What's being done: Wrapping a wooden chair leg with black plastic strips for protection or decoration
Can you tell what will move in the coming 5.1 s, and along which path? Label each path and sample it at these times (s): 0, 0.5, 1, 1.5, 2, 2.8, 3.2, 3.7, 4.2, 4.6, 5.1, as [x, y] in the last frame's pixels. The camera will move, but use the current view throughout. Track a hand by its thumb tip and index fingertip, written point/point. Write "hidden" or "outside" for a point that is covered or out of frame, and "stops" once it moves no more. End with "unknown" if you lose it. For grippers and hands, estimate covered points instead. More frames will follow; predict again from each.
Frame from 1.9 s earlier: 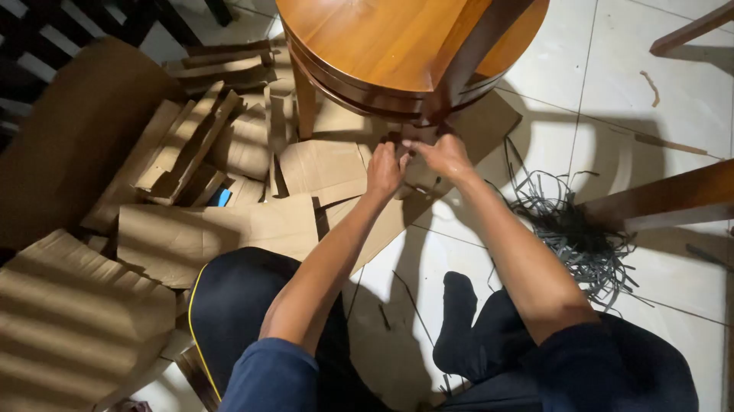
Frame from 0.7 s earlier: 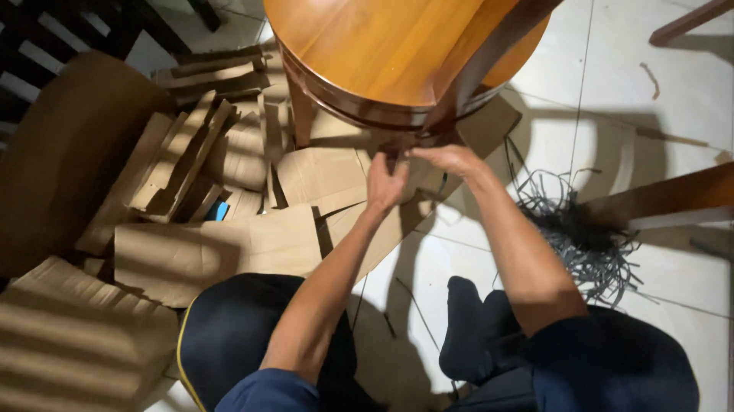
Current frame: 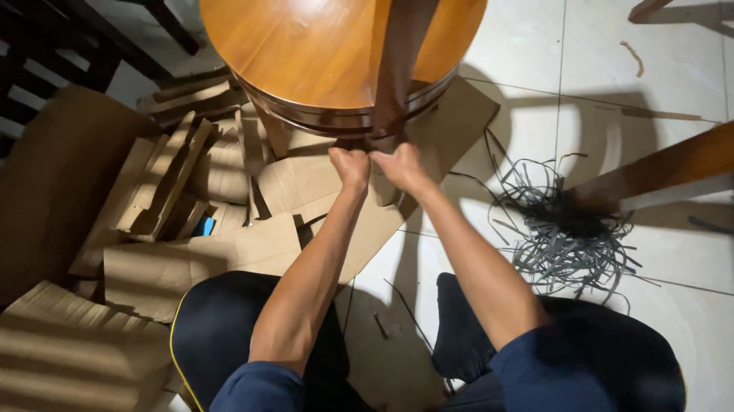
black plastic strip: [372, 149] [377, 172] [375, 183] [375, 181] [377, 181] [372, 185] [373, 180] [369, 171] [371, 171] [370, 176] [371, 169]
left hand: [354, 154]/[357, 153] [351, 165]/[360, 162] [356, 192]/[360, 186] [384, 198]/[382, 196] [391, 204]/[387, 201] [373, 198]/[366, 181] [370, 191]/[370, 187] [357, 187]/[359, 184] [359, 188]/[360, 184] [359, 185]/[364, 177] [382, 174]/[369, 169]
right hand: [369, 163]/[388, 169] [396, 173]/[396, 172] [386, 180]/[384, 175] [382, 182]/[377, 175] [385, 181]/[380, 175] [379, 178]/[381, 175] [376, 180]/[379, 177] [379, 182]/[377, 181] [386, 185]/[382, 175] [383, 180]/[377, 177] [378, 180]/[372, 179]

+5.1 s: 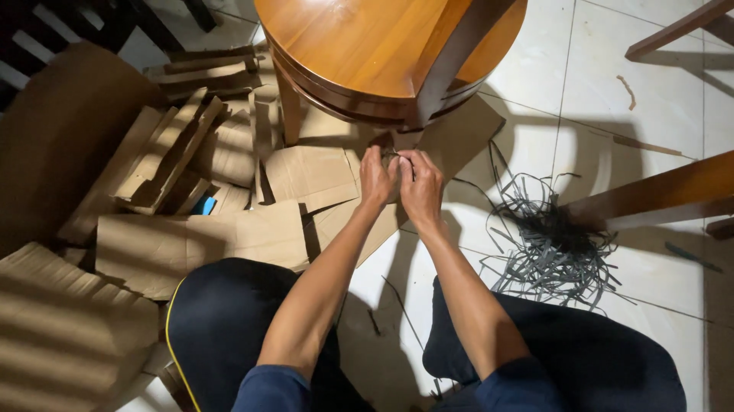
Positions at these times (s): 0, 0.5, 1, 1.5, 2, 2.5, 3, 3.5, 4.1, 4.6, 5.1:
left hand: [398, 161]/[386, 154] [397, 162]/[384, 152] [398, 165]/[383, 152] [399, 163]/[368, 142] [396, 157]/[400, 155] [384, 172]/[378, 162] [386, 164]/[390, 138] [390, 150]/[385, 152] [382, 156]/[392, 151] [387, 154]/[392, 154] [397, 161]/[387, 151]
right hand: [403, 159]/[397, 158] [402, 163]/[396, 161] [402, 162]/[399, 161] [404, 161]/[399, 162] [405, 163]/[401, 161] [414, 156]/[409, 155] [413, 152]/[411, 157] [411, 154]/[407, 156] [412, 152]/[411, 149] [411, 156]/[406, 155] [409, 152]/[404, 149]

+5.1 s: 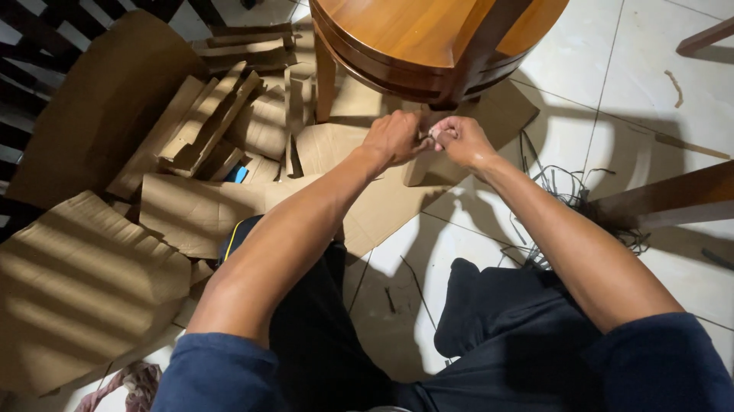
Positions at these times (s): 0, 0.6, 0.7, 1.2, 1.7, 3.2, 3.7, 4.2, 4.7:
left hand: [424, 144]/[414, 133] [410, 131]/[410, 133] [409, 130]/[409, 134] [399, 126]/[402, 129] [395, 124]/[398, 123] [415, 133]/[400, 129] [409, 128]/[408, 132] [417, 134]/[412, 136] [415, 130]/[408, 126]
right hand: [437, 136]/[431, 133] [433, 139]/[434, 132] [435, 139]/[437, 131] [446, 137]/[445, 137] [454, 141]/[452, 136] [441, 132]/[443, 146] [452, 130]/[455, 144] [453, 135]/[452, 144] [461, 137]/[464, 148]

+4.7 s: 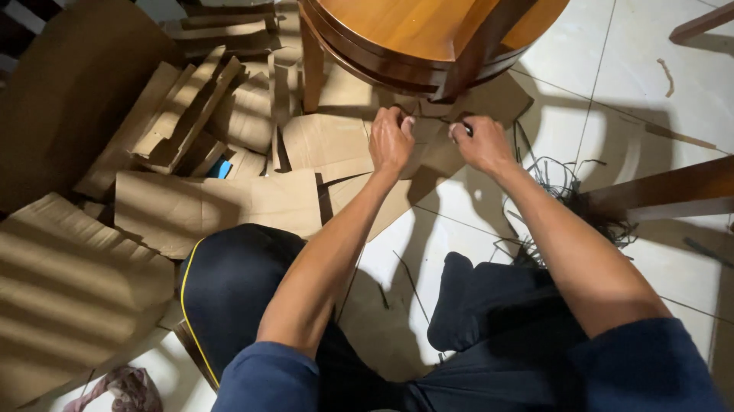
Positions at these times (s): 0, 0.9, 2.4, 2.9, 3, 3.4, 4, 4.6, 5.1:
right hand: [456, 130]/[458, 141] [440, 124]/[443, 129] [440, 129]/[435, 128] [440, 126]/[436, 128] [441, 126]/[438, 128] [442, 125]/[440, 127] [421, 140]/[414, 135] [424, 126]/[428, 124] [430, 116]/[422, 123]

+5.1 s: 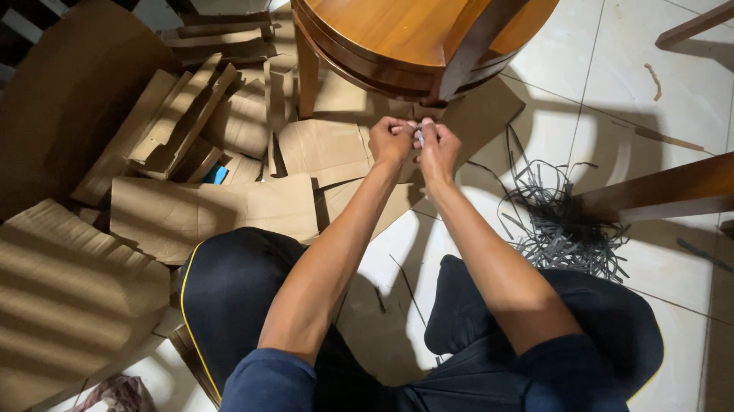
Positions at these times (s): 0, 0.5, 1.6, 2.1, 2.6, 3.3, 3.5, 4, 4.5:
left hand: [413, 127]/[408, 126] [417, 130]/[416, 126] [414, 129]/[392, 114] [413, 132]/[394, 122] [417, 135]/[399, 125] [425, 127]/[420, 133] [417, 135]/[416, 141] [421, 153]/[415, 159] [416, 137]/[394, 118]
right hand: [426, 123]/[418, 130] [428, 124]/[422, 130] [450, 134]/[441, 140] [426, 150]/[431, 140] [421, 143]/[443, 135] [434, 127]/[436, 136] [436, 128]/[437, 131] [435, 123]/[423, 140] [422, 130]/[425, 128]

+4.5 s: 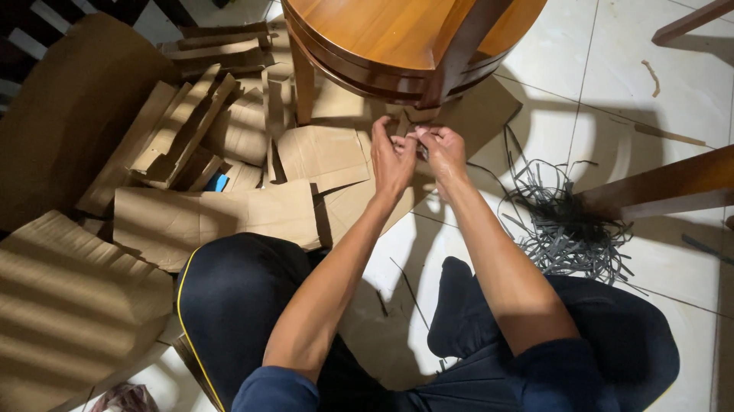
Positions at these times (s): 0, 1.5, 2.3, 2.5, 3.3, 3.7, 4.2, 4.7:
black plastic strip: [414, 130] [424, 129] [412, 125] [413, 126] [416, 125] [414, 120] [408, 117] [406, 117]
left hand: [413, 137]/[391, 120] [386, 122]/[389, 118] [386, 123]/[392, 121] [384, 117]/[384, 113] [412, 126]/[401, 126] [404, 125]/[395, 129] [407, 128]/[406, 129] [408, 130]/[406, 130]
right hand: [420, 131]/[423, 128] [460, 139]/[462, 134] [436, 127]/[423, 133] [438, 135]/[424, 138] [440, 130]/[433, 132] [438, 129]/[434, 132] [407, 142]/[402, 144] [410, 134]/[406, 136]

